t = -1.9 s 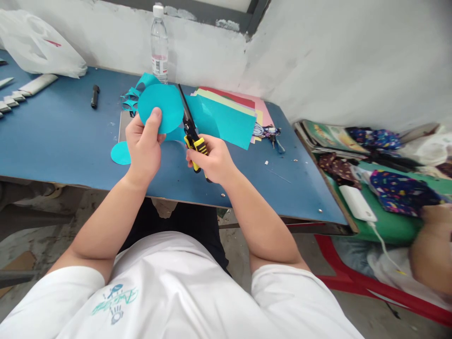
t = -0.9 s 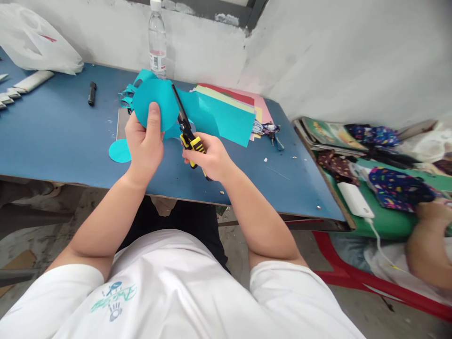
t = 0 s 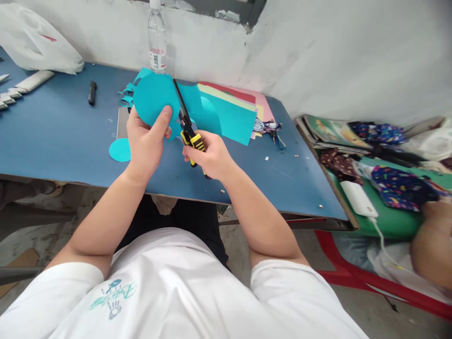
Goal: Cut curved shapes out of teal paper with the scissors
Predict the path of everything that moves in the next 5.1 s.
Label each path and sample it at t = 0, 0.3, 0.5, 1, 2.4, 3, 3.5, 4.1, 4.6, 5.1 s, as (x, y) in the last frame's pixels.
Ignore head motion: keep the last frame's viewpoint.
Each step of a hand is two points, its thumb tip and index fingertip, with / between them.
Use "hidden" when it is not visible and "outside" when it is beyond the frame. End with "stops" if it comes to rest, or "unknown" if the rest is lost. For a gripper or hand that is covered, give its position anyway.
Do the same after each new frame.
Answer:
yellow and black scissors: (187, 126) (187, 127) (187, 126) (187, 127) (183, 134) (183, 136) stops
large teal paper circle: (156, 100) (156, 103) (157, 104) (156, 105) (156, 108) (156, 109) (156, 109) (156, 109) (158, 112) (159, 112)
teal paper sheet with curved cutouts: (198, 108) (199, 109) (200, 107) (199, 109) (196, 116) (196, 118) (196, 118) (195, 118) (193, 122) (194, 122)
left hand: (169, 103)/(155, 113) (168, 101)/(161, 124) (166, 100)/(157, 126) (164, 104)/(153, 127) (169, 108)/(159, 131) (166, 109)/(159, 129) (166, 108)/(159, 130) (167, 109)/(160, 130) (168, 109)/(160, 127) (170, 110)/(162, 126)

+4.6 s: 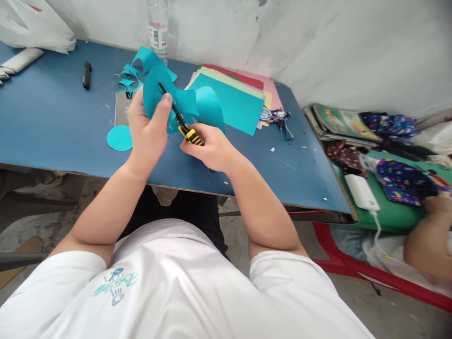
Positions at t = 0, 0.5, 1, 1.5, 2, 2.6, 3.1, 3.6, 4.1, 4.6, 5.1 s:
yellow and black scissors: (183, 125) (183, 126) (182, 126) (182, 125) (181, 126) (183, 122) (187, 117) (189, 115) stops
teal paper sheet with curved cutouts: (197, 105) (198, 106) (198, 106) (198, 105) (198, 106) (197, 103) (200, 100) (203, 97) (206, 94) (209, 92) (203, 94)
left hand: (169, 89)/(160, 111) (172, 91)/(162, 111) (169, 90)/(161, 111) (168, 92)/(163, 106) (168, 96)/(163, 111) (161, 85)/(156, 117) unknown
right hand: (180, 145)/(185, 142) (180, 146)/(185, 143) (180, 146)/(186, 143) (180, 146)/(186, 143) (180, 147)/(185, 144) (179, 145)/(184, 142) (180, 144)/(182, 140) (180, 142)/(183, 140) (180, 142)/(184, 139) (181, 138)/(185, 135) (183, 136)/(185, 132)

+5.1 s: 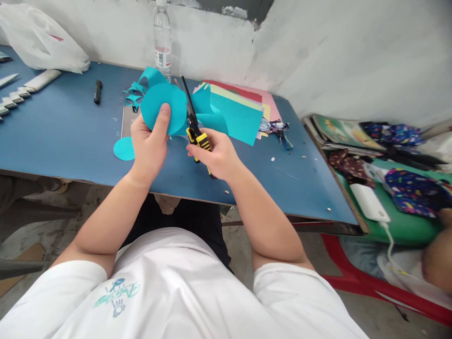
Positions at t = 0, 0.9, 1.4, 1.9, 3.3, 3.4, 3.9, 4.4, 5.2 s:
large teal paper circle: (164, 108) (167, 111) (167, 112) (164, 110) (156, 107) (155, 106) (152, 105) (151, 106) (147, 105)
teal paper sheet with curved cutouts: (204, 111) (205, 113) (205, 112) (203, 113) (194, 121) (193, 121) (183, 126) (180, 129) (178, 135)
left hand: (168, 102)/(161, 130) (173, 107)/(167, 133) (172, 107)/(165, 135) (164, 103)/(159, 131) (142, 99)/(151, 127) (140, 98)/(150, 127) (132, 100)/(147, 127) (136, 93)/(145, 126) (131, 88)/(142, 122)
right hand: (185, 147)/(188, 143) (185, 147)/(188, 142) (186, 147)/(189, 143) (185, 148)/(192, 148) (185, 149)/(194, 153) stops

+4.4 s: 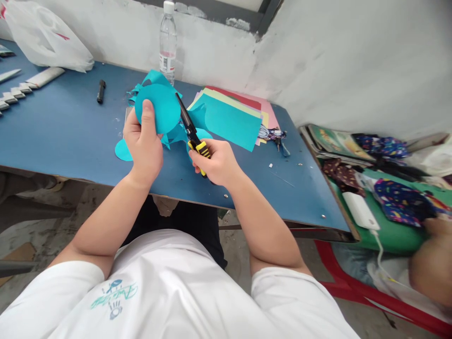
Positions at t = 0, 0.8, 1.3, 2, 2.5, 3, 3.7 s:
yellow and black scissors: (192, 135) (195, 133) (231, 111) (221, 119) (319, 117) (281, 112) (240, 111)
teal paper sheet with curved cutouts: (184, 132) (182, 138) (198, 135) (196, 132) (245, 72) (221, 92) (187, 90)
left hand: (144, 95)/(149, 128) (140, 91)/(147, 123) (147, 86)/(149, 117) (161, 114)/(149, 111) unknown
right hand: (187, 153)/(197, 161) (188, 151)/(198, 159) (210, 130)/(213, 127) (207, 134)/(211, 137) (271, 115)/(271, 96) (231, 115)/(227, 109) (209, 132)/(209, 121)

